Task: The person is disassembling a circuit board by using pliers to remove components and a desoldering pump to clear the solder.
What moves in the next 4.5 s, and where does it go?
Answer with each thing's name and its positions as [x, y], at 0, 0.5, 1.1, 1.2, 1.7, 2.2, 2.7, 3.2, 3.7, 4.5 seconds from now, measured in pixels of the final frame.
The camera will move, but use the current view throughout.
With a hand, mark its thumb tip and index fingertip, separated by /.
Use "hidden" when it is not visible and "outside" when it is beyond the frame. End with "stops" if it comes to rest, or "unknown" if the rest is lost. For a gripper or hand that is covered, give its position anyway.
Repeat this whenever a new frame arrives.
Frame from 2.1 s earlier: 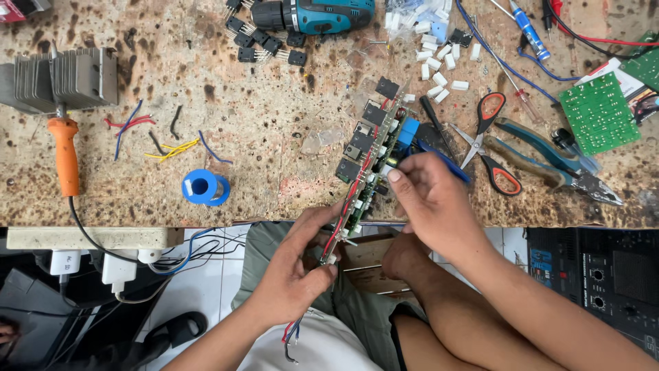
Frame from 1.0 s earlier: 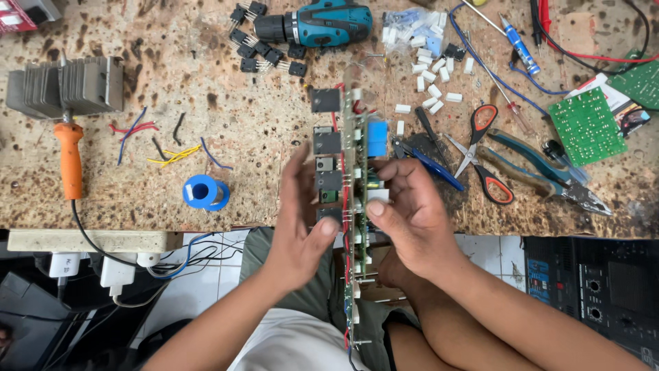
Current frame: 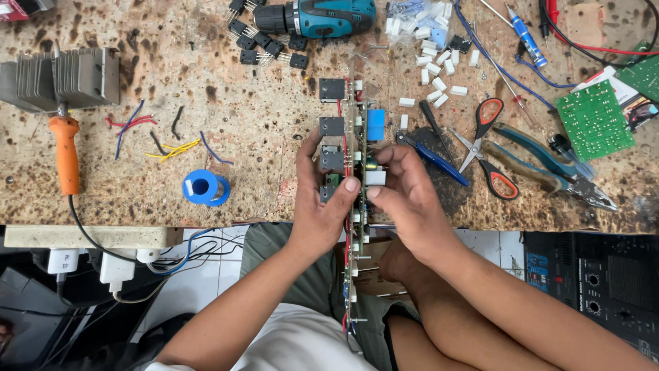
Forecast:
long green circuit board assembly: [356, 196] [356, 194] [356, 193] [356, 193] [329, 190] [318, 191] [323, 195] [328, 190] [343, 190] [346, 187]
left hand: [356, 177]/[318, 127] [350, 178]/[312, 130] [353, 174]/[315, 129] [357, 175]/[318, 129] [319, 164]/[337, 140] [299, 154]/[359, 164] [307, 165]/[359, 166] [319, 170]/[321, 135] [337, 173]/[311, 128] [343, 162]/[314, 128]
right hand: [369, 188]/[375, 159] [378, 180]/[378, 162] [365, 201]/[373, 164] [376, 185]/[378, 163] [405, 179]/[388, 165] [180, 132]/[214, 203] [227, 146]/[236, 185] [378, 196]/[369, 208] [367, 189]/[363, 183] [371, 187]/[356, 168]

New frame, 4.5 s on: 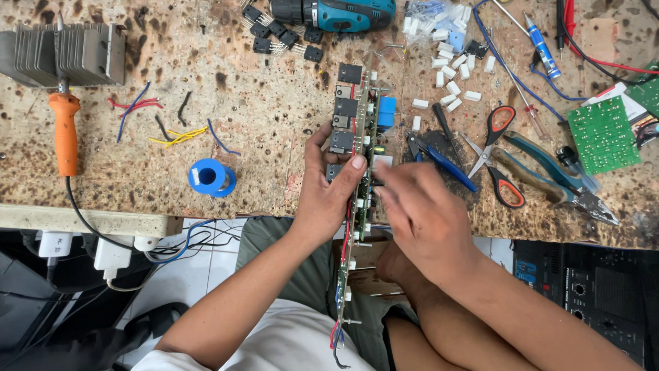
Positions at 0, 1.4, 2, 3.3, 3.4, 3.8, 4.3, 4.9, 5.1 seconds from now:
long green circuit board assembly: [358, 185] [358, 186] [358, 186] [372, 194] stops
left hand: [360, 161]/[328, 124] [360, 159]/[329, 125] [357, 161]/[323, 125] [382, 179]/[342, 127] stops
right hand: [388, 188]/[375, 168] [383, 182]/[380, 154] [389, 184]/[375, 176] [400, 199]/[400, 193] [405, 196]/[408, 201] [402, 196]/[402, 198] [401, 193]/[398, 192] stops

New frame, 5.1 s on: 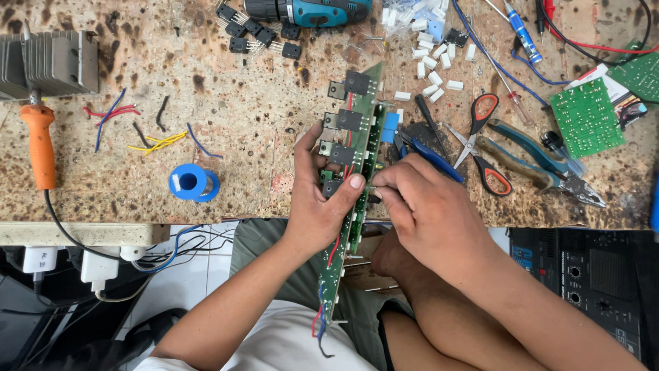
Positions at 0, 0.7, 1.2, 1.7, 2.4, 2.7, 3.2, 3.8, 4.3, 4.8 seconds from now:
long green circuit board assembly: [351, 192] [340, 193] [341, 199] [343, 200] [343, 194] [333, 193] [319, 196] [308, 195] [310, 193] [315, 192]
teal-handled combination pliers: [553, 172] [553, 172] [553, 172] [553, 172] [553, 172] [553, 172] [551, 171] [586, 149] [428, 173] [411, 188]
left hand: [358, 177]/[320, 125] [335, 180]/[314, 136] [346, 172]/[333, 138] [348, 172]/[333, 137] [345, 179]/[325, 136] [325, 173]/[312, 136] [306, 166]/[317, 133] [291, 158]/[343, 164] [294, 165]/[318, 147] [302, 172]/[311, 135]
right hand: [387, 192]/[382, 189] [376, 196]/[364, 190] [367, 195]/[378, 190] [373, 196]/[373, 192] [435, 151]/[426, 140] [440, 162]/[448, 143] [505, 175]/[506, 125] [552, 187]/[604, 90] [432, 189]/[470, 176] [455, 229]/[439, 185]

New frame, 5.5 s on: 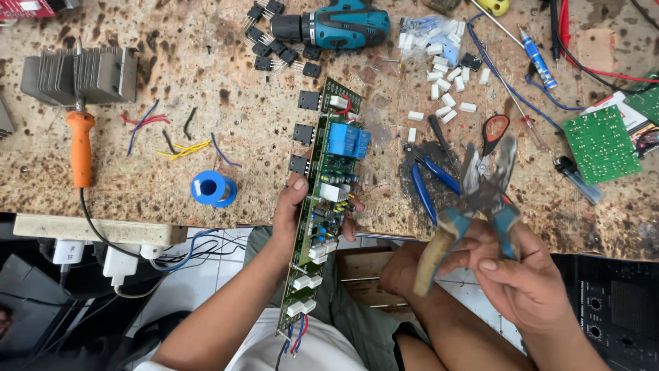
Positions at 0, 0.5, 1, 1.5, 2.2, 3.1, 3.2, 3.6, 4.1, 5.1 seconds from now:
long green circuit board assembly: [323, 208] [336, 205] [330, 213] [330, 227] [332, 223] [326, 219] [328, 219] [327, 222] [329, 215] [324, 225]
teal-handled combination pliers: [477, 211] [565, 217] [407, 276] [402, 279] [397, 288] [394, 292] [392, 292] [396, 290] [394, 287] [393, 280]
left hand: [305, 183]/[343, 185] [328, 192]/[324, 152] [328, 203]/[315, 143] [343, 223]/[328, 153] [337, 229]/[322, 153] [325, 226]/[307, 146] [327, 234]/[307, 148] [330, 231]/[312, 149] [328, 228]/[299, 155] [331, 227]/[303, 149]
right hand: [482, 266]/[483, 250] [485, 281]/[481, 248] [420, 305]/[393, 258] [416, 305]/[390, 265] [417, 310]/[382, 273] [416, 318]/[375, 280] [416, 314]/[375, 287] [412, 316]/[392, 270] [409, 312]/[378, 274] [415, 309]/[394, 264]

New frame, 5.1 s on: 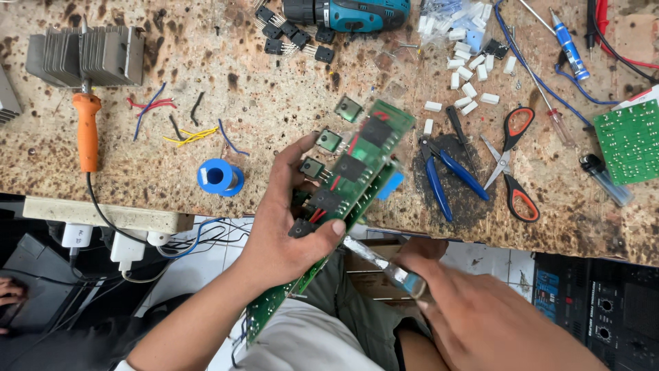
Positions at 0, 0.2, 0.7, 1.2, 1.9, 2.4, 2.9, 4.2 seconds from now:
long green circuit board assembly: [334, 218] [329, 211] [327, 220] [319, 206] [322, 221] [353, 250] [356, 255] [309, 187]
teal-handled combination pliers: [404, 278] [398, 282] [403, 290] [419, 283] [511, 168] [511, 174] stops
left hand: [341, 221]/[313, 138] [329, 211]/[306, 135] [329, 222]/[312, 143] [314, 207]/[297, 131] [303, 191]/[364, 194] [352, 211]/[394, 216] [362, 212]/[394, 240] [303, 176]/[280, 107]
right hand: [425, 307]/[404, 260] [410, 306]/[393, 261] [411, 310]/[396, 268] [432, 319]/[409, 268] [505, 201]/[523, 157] [377, 248]/[375, 228] [368, 245]/[364, 233] [441, 191]/[464, 152]

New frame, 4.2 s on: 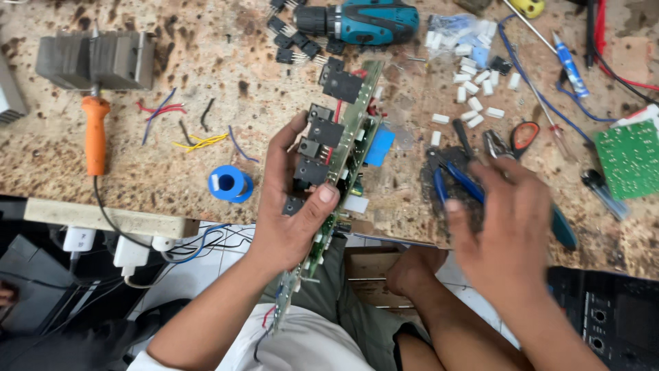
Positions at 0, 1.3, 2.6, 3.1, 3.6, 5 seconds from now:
long green circuit board assembly: [332, 198] [303, 181] [327, 210] [327, 220] [327, 221] [318, 254]
teal-handled combination pliers: [512, 175] [478, 223] [398, 303] [401, 289] [394, 301] [495, 211]
left hand: [328, 188]/[303, 119] [268, 138]/[347, 136] [330, 228]/[303, 127] [338, 215]/[314, 144] [334, 226]/[312, 144] [307, 220]/[353, 220]
right hand: [455, 204]/[477, 167] [477, 258]/[454, 236] [426, 335]/[382, 287] [424, 319]/[390, 273] [424, 337]/[379, 288] [478, 244]/[493, 196]

